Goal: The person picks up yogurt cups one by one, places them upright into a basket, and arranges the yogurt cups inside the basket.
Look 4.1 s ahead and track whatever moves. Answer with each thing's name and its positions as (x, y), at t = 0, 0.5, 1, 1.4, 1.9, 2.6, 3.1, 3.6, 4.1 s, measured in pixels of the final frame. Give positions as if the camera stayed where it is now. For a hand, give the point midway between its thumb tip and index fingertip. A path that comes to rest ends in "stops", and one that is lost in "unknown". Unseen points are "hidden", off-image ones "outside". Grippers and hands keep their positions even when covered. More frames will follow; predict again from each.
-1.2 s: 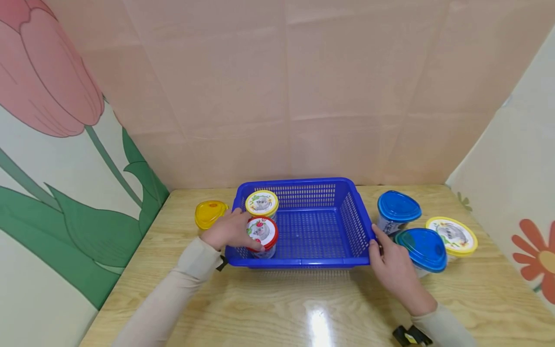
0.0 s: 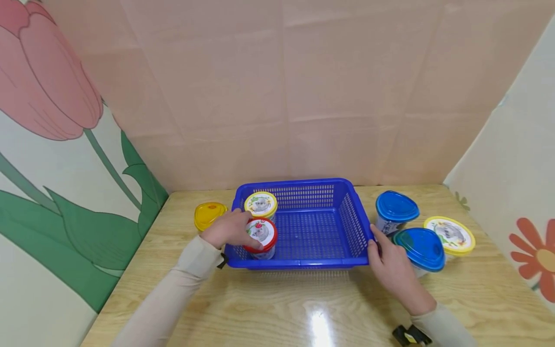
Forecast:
left hand: (268, 234) (268, 234) (269, 233) (268, 234) (268, 234) (268, 234) (265, 225) (242, 210) (226, 209)

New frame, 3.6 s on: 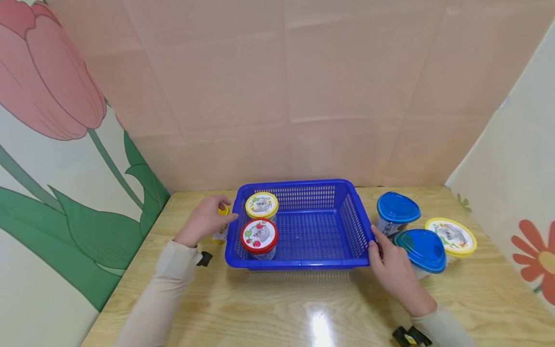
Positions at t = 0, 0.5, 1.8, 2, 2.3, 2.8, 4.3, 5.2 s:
yogurt cup with triangular yellow lid: (220, 217) (220, 217) (214, 221) (215, 220) (216, 220) (214, 218) (208, 202) (206, 195)
left hand: (243, 210) (227, 209) (221, 212) (222, 212) (222, 211) (219, 210) (213, 196) (211, 189)

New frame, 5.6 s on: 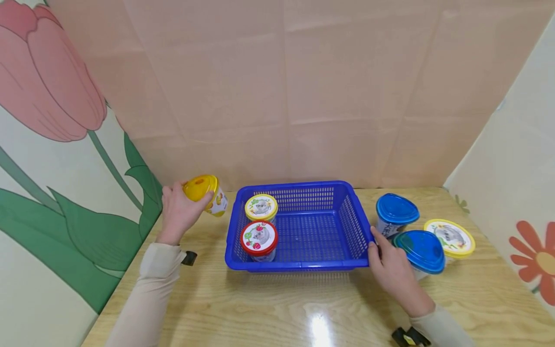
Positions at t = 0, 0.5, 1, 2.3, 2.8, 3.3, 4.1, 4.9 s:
yogurt cup with triangular yellow lid: (206, 194) (207, 192) (210, 190) (227, 188) (234, 187) (239, 189) (249, 189) (274, 192)
left hand: (209, 188) (211, 186) (214, 183) (231, 181) (239, 181) (244, 182) (256, 182) (280, 183)

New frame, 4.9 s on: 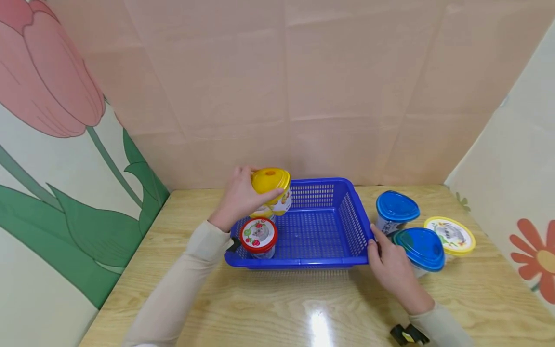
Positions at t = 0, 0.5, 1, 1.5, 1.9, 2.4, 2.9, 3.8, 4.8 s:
yogurt cup with triangular yellow lid: (273, 189) (282, 193) (286, 196) (290, 198) (292, 201) stops
left hand: (280, 180) (289, 183) (294, 187) (298, 190) (301, 193) (300, 196) stops

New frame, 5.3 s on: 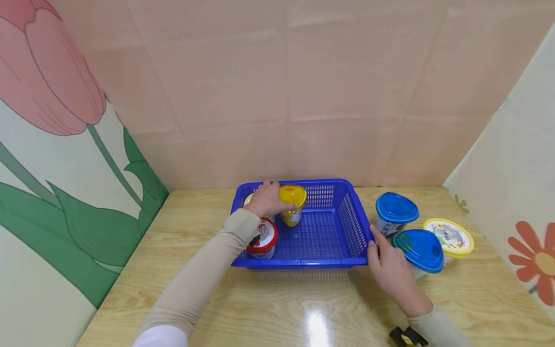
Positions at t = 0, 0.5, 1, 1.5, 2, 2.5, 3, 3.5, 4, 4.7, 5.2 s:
left hand: (298, 198) (298, 194) (296, 193) (283, 189) (252, 195) (245, 206) stops
right hand: (380, 232) (380, 233) (380, 233) (381, 232) (380, 232) (380, 232) (381, 233) (381, 232) (381, 232) (381, 236) (407, 235)

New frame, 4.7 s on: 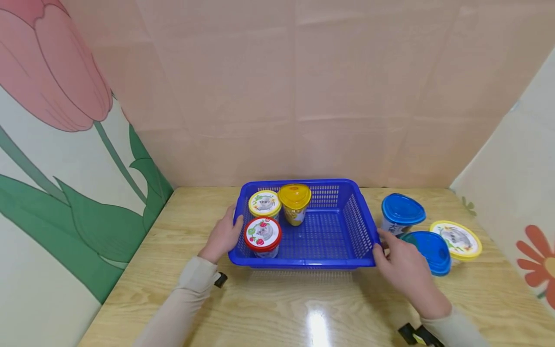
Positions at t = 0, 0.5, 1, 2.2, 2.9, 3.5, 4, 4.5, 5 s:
yogurt cup with triangular blue lid: (423, 255) (423, 255) (423, 255) (418, 257) (417, 256) (416, 242) (412, 233) (409, 222) (404, 210)
right hand: (386, 237) (414, 236) (427, 241) (433, 248) (433, 247) (434, 233) (426, 221) (424, 211) (412, 193)

